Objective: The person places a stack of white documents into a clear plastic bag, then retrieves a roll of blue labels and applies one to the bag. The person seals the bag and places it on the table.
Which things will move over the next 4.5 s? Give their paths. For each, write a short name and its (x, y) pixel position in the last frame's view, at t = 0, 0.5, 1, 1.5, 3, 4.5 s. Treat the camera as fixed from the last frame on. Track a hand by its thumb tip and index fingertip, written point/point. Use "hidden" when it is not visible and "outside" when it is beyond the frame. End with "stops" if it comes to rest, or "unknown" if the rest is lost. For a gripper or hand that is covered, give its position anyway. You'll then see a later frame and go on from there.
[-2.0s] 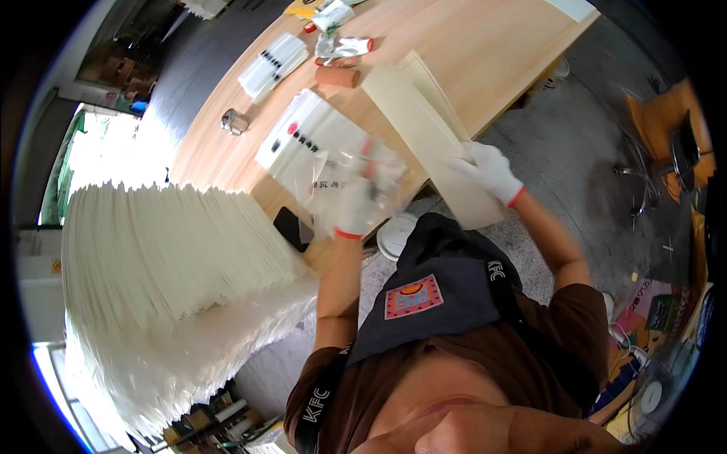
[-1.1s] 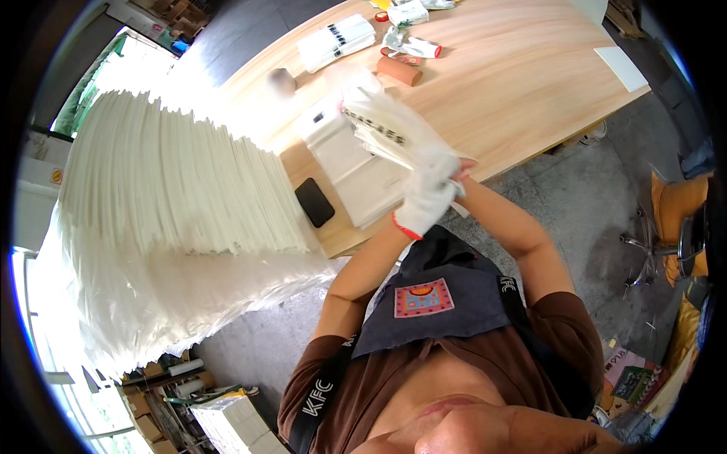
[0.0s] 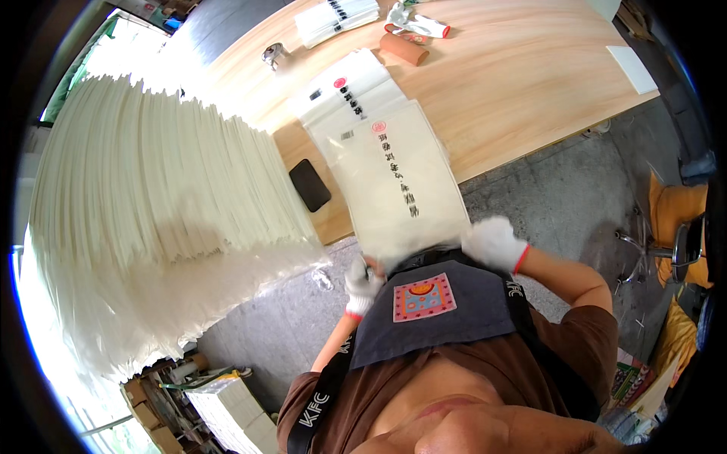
stack of cream paper sheets: (398, 182) (395, 165) (263, 90) hidden hidden hidden
clear printed plastic bag: (398, 185) (397, 171) (280, 115) hidden hidden hidden
white glove with red cuff: hidden hidden hidden hidden (414, 214) (374, 122)
left hand: (376, 261)/(371, 266) (377, 244)/(381, 246) (274, 268)/(261, 268) unknown
right hand: (476, 244)/(480, 242) (469, 193)/(464, 198) (385, 145)/(361, 140) unknown

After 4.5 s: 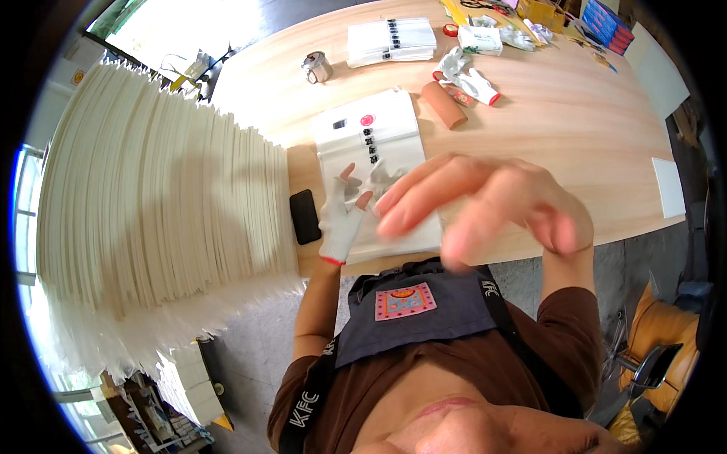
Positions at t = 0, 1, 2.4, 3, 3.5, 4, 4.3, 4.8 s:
stack of printed plastic bags: (376, 170) (376, 170) (378, 158) (376, 149) (376, 133) (380, 148) (385, 152) (376, 136)
white glove with red cuff: (386, 182) (484, 188) stops
left hand: (365, 197)/(351, 175) (366, 296)/(362, 288) (356, 228)/(353, 214) (368, 194)/(351, 172) (366, 212)/(355, 193) (364, 158)/(363, 155) (372, 153)/(368, 151) (380, 142)/(371, 136)
right hand: (591, 257)/(440, 260) (472, 309)/(461, 312) (412, 236)/(412, 229) (393, 183)/(386, 171) (388, 149)/(379, 131) (386, 135)/(378, 138) (379, 141)/(391, 124) (381, 138)/(377, 137)

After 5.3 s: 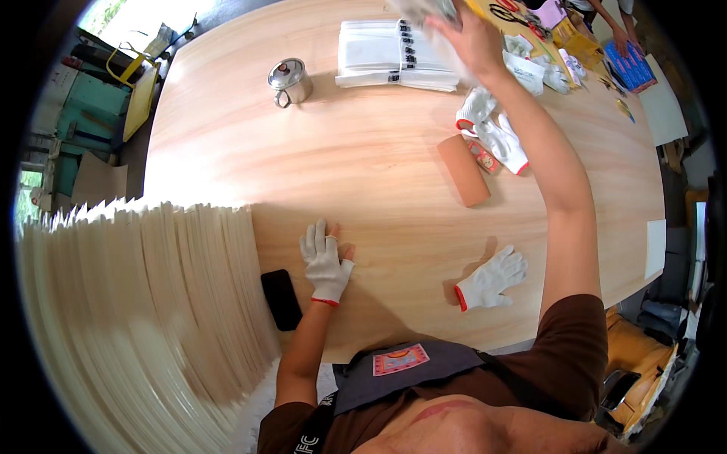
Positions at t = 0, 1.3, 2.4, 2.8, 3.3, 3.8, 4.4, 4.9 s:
stack of printed plastic bags: (437, 25) (406, 51) (406, 51) (406, 51) (406, 51) hidden hidden hidden
left hand: (349, 250)/(336, 231) outside/(303, 442) outside outside outside unknown
right hand: (430, 26)/(444, 6) (445, 308)/(440, 295) (356, 391)/(349, 390) (332, 413)/(324, 415) (321, 441)/(318, 443) (320, 389)/(320, 388) (269, 353)/(272, 352) (276, 389)/(279, 388)

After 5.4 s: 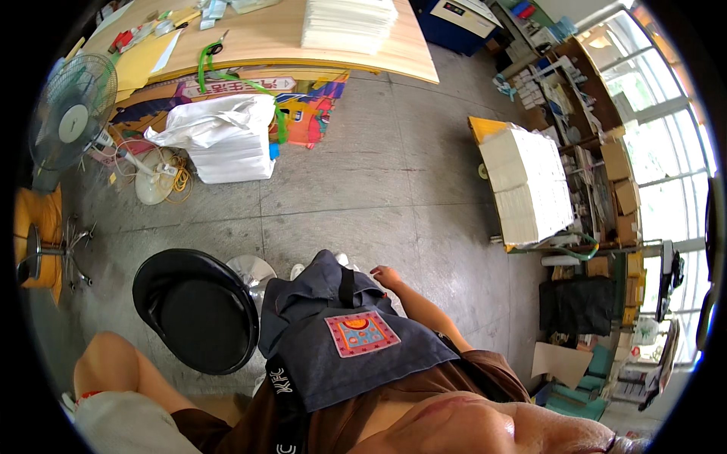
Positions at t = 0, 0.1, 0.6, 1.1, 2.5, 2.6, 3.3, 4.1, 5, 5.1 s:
left hand: outside outside outside outside/(437, 418) (416, 99)/(410, 93) (420, 98)/(416, 92) (406, 68)/(403, 58) (384, 45)/(375, 45) (436, 47)/(432, 49) (441, 48)/(436, 50)
right hand: (374, 276)/(370, 272) (373, 270)/(370, 267) (377, 242)/(374, 240) (385, 237)/(382, 236) (440, 202)/(437, 201) (440, 201)/(437, 200) (471, 138)/(468, 139) (439, 75)/(436, 75) (484, 89)/(482, 90) (496, 91)/(494, 91)

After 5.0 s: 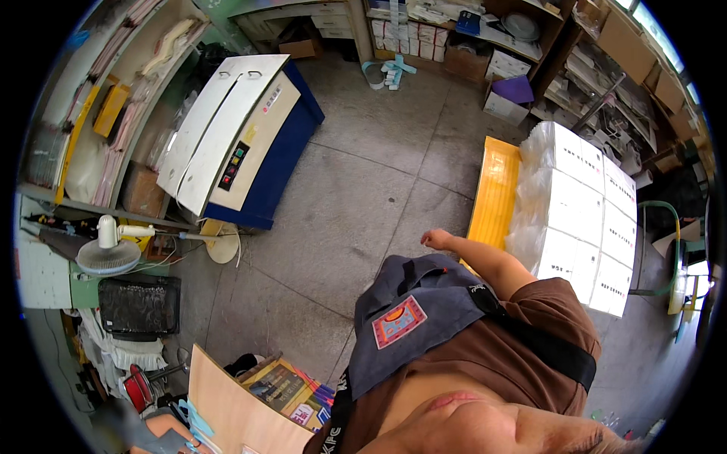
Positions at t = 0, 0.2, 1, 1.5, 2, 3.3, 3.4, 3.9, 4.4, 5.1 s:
long blue-backed label strip: (394, 68) (394, 68) (394, 68) (394, 68) (444, 44) (426, 105) (428, 106) (427, 105) (425, 103) (402, 105)
left hand: (334, 323)/(335, 323) (330, 295)/(332, 298) (377, 38)/(379, 42) outside outside (409, 68)/(412, 72) (407, 64)/(411, 69) (415, 51)/(414, 54) (409, 65)/(410, 69) (369, 39)/(376, 44)
right hand: (427, 243)/(424, 242) (435, 208)/(432, 206) (473, 178)/(472, 179) (472, 78)/(470, 78) (468, 74)/(468, 77) (413, 72)/(410, 72) (420, 74)/(415, 73) (415, 77)/(415, 75) (410, 66)/(408, 66) (401, 44)/(400, 45)

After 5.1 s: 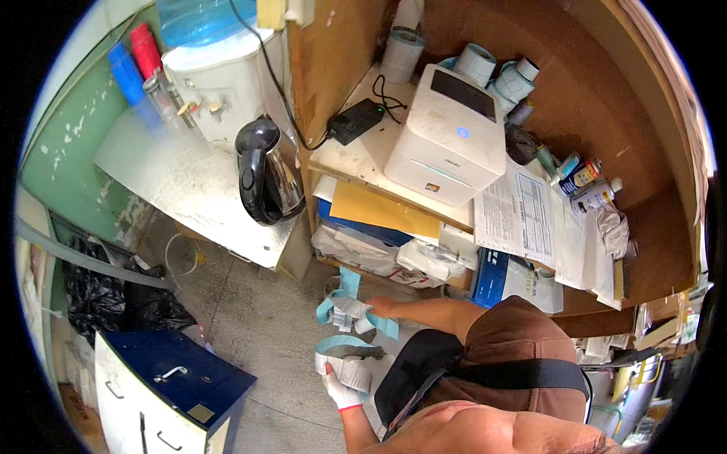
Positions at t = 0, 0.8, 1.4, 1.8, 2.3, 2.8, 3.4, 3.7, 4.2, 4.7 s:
long blue-backed label strip: (350, 323) (351, 336) (362, 339) (356, 336) (355, 336) (360, 337) (362, 341) (367, 344) (360, 356) (354, 437)
left hand: (325, 366)/(333, 354) (375, 373)/(373, 367) (371, 374)/(370, 370) (372, 367)/(374, 365) (368, 370)/(375, 366) (362, 370)/(371, 365) (356, 369)/(368, 364) (363, 372)/(372, 367) (348, 433)/(347, 420) outside
right hand: (368, 312)/(364, 304) (371, 360)/(372, 355) (373, 354)/(378, 349) (355, 324)/(352, 324) (343, 286)/(332, 290) (360, 290)/(346, 291) (360, 289)/(353, 291) (371, 296)/(364, 296) (390, 304)/(381, 297) (369, 392)/(348, 388)

